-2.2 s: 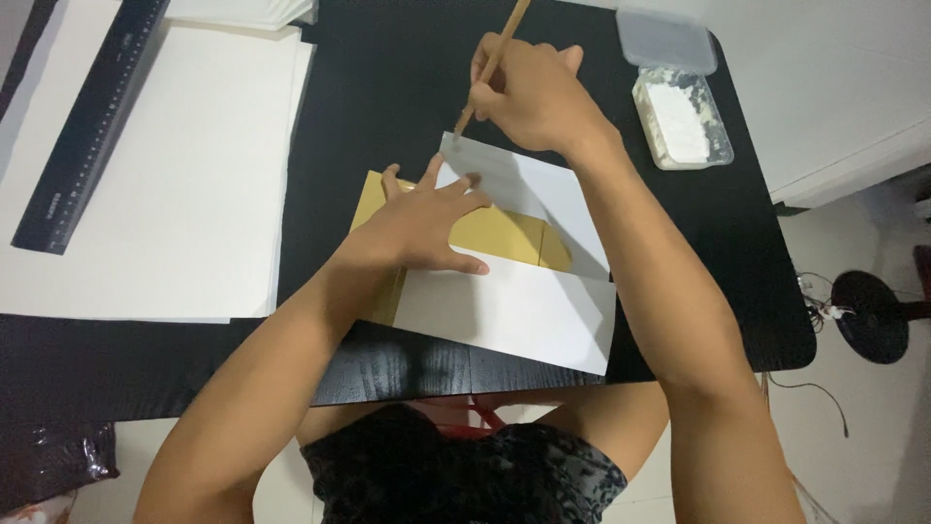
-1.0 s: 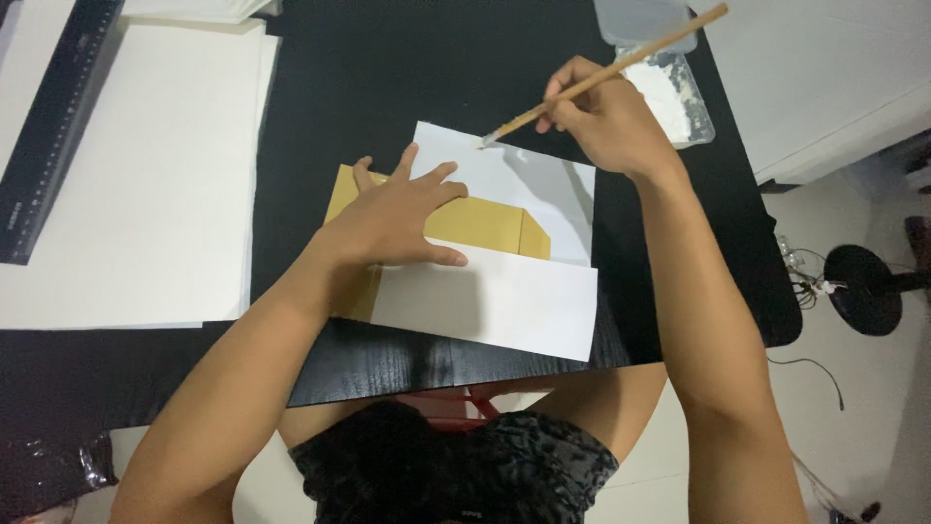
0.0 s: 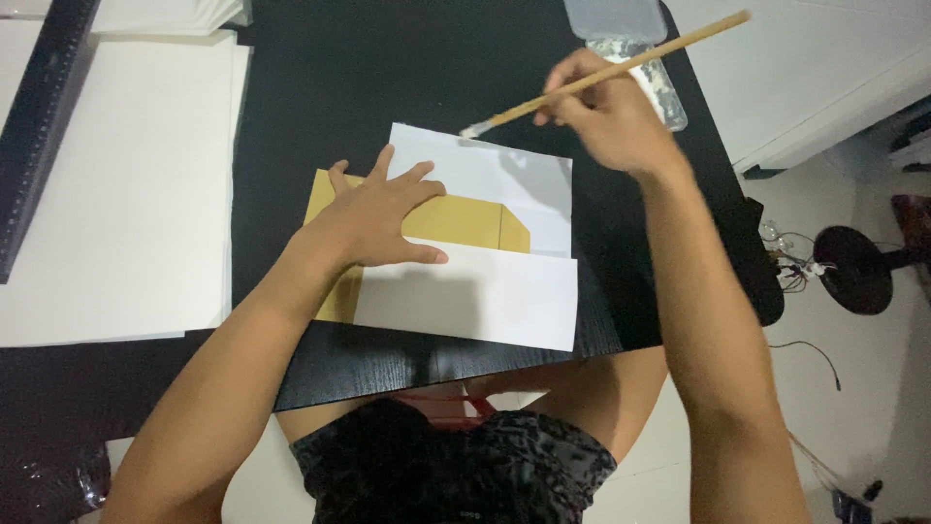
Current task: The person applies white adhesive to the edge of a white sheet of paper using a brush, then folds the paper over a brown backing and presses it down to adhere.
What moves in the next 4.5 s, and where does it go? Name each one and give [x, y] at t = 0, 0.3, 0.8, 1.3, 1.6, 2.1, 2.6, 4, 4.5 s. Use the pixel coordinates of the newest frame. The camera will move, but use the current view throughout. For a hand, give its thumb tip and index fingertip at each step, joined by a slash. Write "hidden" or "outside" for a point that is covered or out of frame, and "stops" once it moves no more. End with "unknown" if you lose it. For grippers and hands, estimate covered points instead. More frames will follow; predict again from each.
long wooden glue brush: [605, 74] [554, 87] [668, 101] [742, 87] [704, 74] [709, 105] [727, 86] [446, 41] [451, 31]
right hand: [553, 100]/[549, 94] [506, 105]/[506, 109] [612, 116]/[608, 122] [674, 100]/[672, 114] [646, 104]/[634, 119] [658, 122]/[647, 130] [669, 111]/[660, 117] [432, 54]/[435, 68] [422, 70]/[425, 84]

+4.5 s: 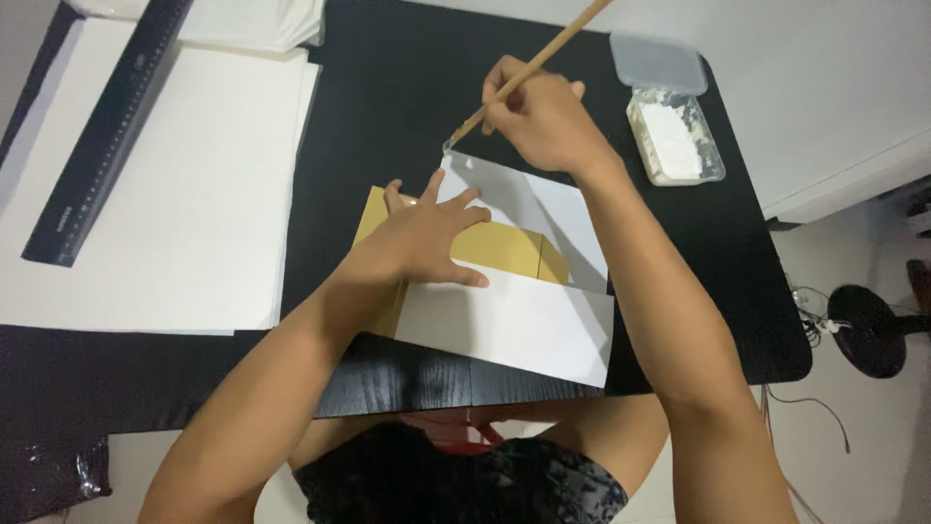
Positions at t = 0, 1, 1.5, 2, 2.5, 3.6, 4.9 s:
long wooden glue brush: [529, 68] [691, 133] [830, 167] [734, 167] [688, 210] stops
brown envelope-shaped backing: [455, 272] [456, 264] [457, 264] [454, 263] [454, 262] [417, 237] [432, 216]
left hand: [488, 282]/[491, 219] [490, 280]/[490, 218] [490, 279]/[490, 216] [487, 276]/[486, 217] [491, 275]/[486, 212] [458, 397]/[429, 332] [462, 350]/[446, 302]
right hand: [492, 100]/[493, 113] [636, 145]/[632, 155] [767, 163]/[762, 164] [709, 150]/[711, 149] [691, 202]/[702, 183] [523, 266]/[514, 238] [638, 261]/[614, 228]

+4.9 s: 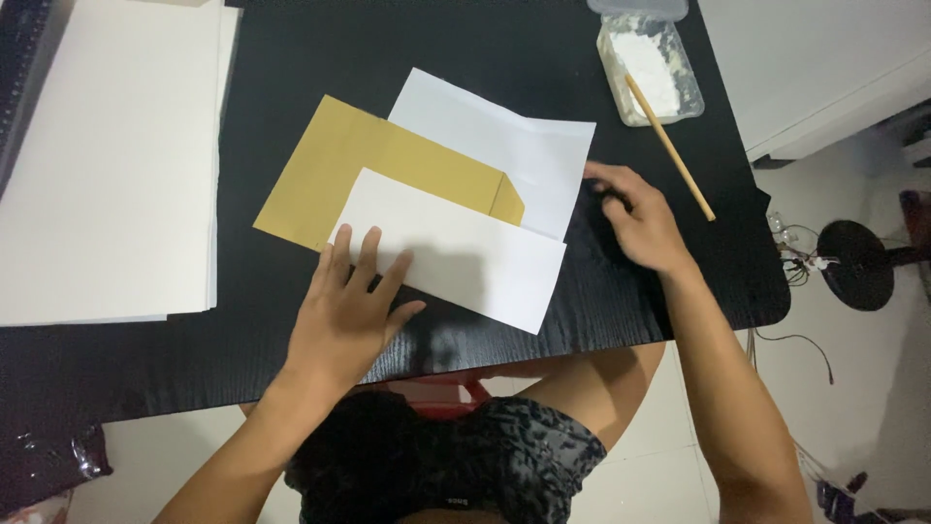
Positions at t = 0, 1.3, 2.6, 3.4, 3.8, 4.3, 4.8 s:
folded white paper sheet: [463, 201] [447, 197] [449, 197] [449, 197] [451, 193] [451, 195] [430, 186]
brown envelope-shaped backing: [378, 163] [363, 162] [316, 166] [317, 161] [318, 162] [318, 164] [284, 154]
left hand: [422, 302]/[403, 255] [421, 282]/[408, 254] [431, 270]/[428, 223] [432, 267]/[432, 220] [435, 267]/[431, 221] [476, 270]/[454, 208] [389, 226]/[335, 164]
right hand: [606, 198]/[580, 164] [488, 108]/[490, 108] [463, 196]/[461, 196] [462, 199]/[461, 199] [435, 252]/[471, 193] [505, 278]/[550, 227] [515, 277]/[555, 228]

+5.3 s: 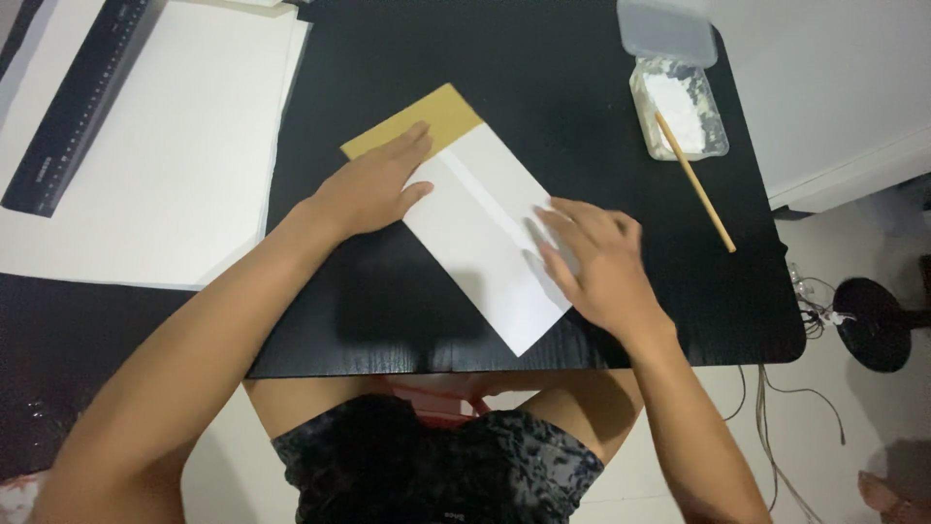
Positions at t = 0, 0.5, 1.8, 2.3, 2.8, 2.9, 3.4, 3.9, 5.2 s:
folded white paper sheet: [495, 233] [499, 230] [505, 222] [507, 221] [507, 224] [508, 223] [501, 218] [499, 221] [480, 214]
brown envelope-shaped backing: [417, 131] [449, 114] [455, 109] [446, 108] [453, 111] [453, 110] [444, 105] [442, 108] [455, 98]
left hand: [436, 181]/[432, 139] [444, 155]/[426, 124] [437, 153]/[433, 132] [431, 157]/[450, 146] [433, 156]/[455, 141] [433, 157]/[452, 141] [442, 162]/[451, 130] [448, 166]/[445, 138] [422, 142]/[423, 120]
right hand: [541, 252]/[540, 216] [493, 175]/[490, 149] [455, 382]/[478, 333] [426, 201]/[465, 150] [480, 327]/[524, 261] [492, 347]/[537, 278] [499, 239]/[551, 191] [546, 317]/[603, 265] [470, 167]/[474, 128]

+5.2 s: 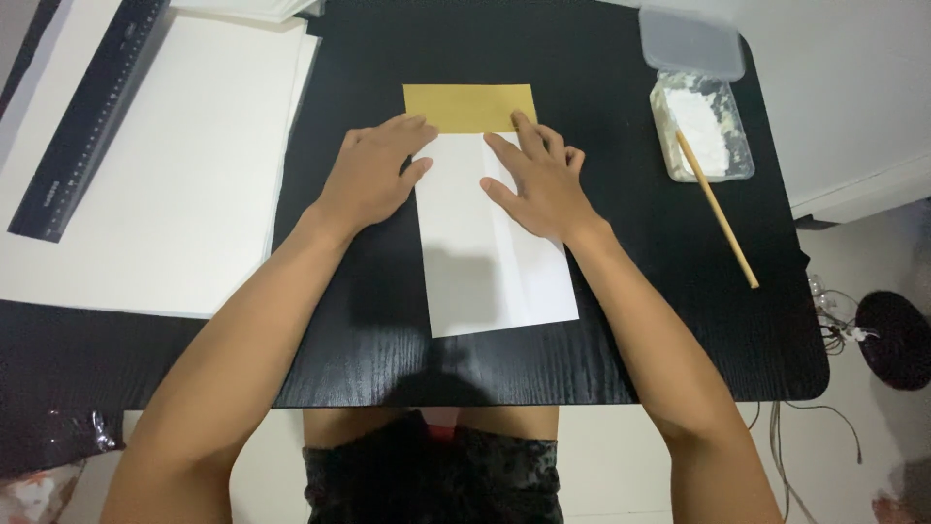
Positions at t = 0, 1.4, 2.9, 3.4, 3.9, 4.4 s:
folded white paper sheet: [492, 229] [487, 220] [493, 220] [494, 218] [495, 216] [486, 205]
brown envelope-shaped backing: [468, 109] [457, 101] [454, 96] [455, 96] [458, 97] [454, 91]
left hand: [433, 155]/[435, 131] [422, 156]/[421, 125] [419, 149]/[415, 128] [422, 151]/[420, 131] [417, 157]/[421, 134] [447, 173]/[442, 149]
right hand: [483, 180]/[487, 139] [437, 297]/[454, 236] [416, 335]/[440, 257] [386, 355]/[410, 265] [411, 417]/[434, 329] [489, 275]/[533, 221]

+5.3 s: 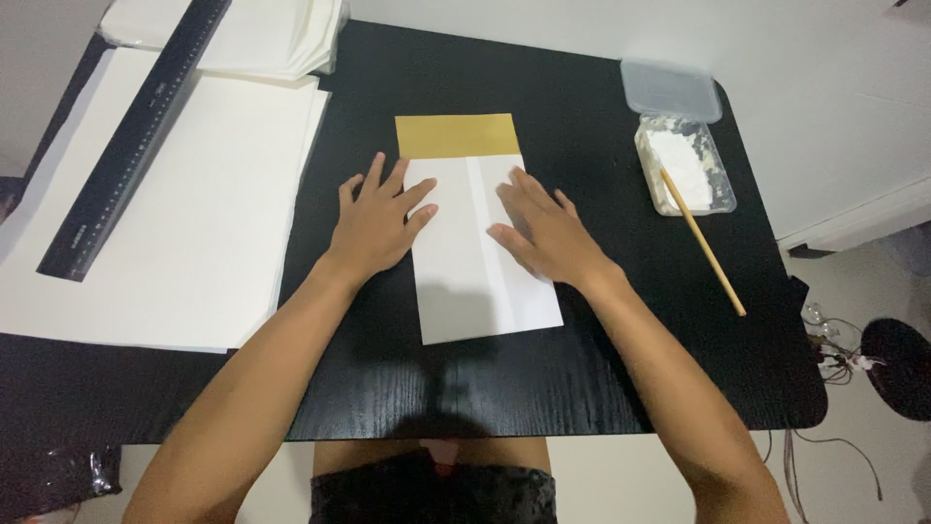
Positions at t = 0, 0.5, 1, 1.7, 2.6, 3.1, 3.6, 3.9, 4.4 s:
left hand: [434, 203]/[431, 185] [441, 213]/[432, 185] [442, 218]/[434, 186] [440, 222]/[432, 191] [443, 221]/[432, 186] [441, 220]/[430, 188] [441, 217]/[431, 186] [437, 211]/[430, 187] [446, 208]/[432, 186]
right hand: [487, 226]/[501, 191] [496, 213]/[504, 188] [424, 300]/[424, 246] [406, 378]/[402, 295] [486, 315]/[513, 254] [510, 358]/[554, 302] [461, 398]/[465, 349] [461, 401]/[470, 348] [451, 392]/[483, 324]

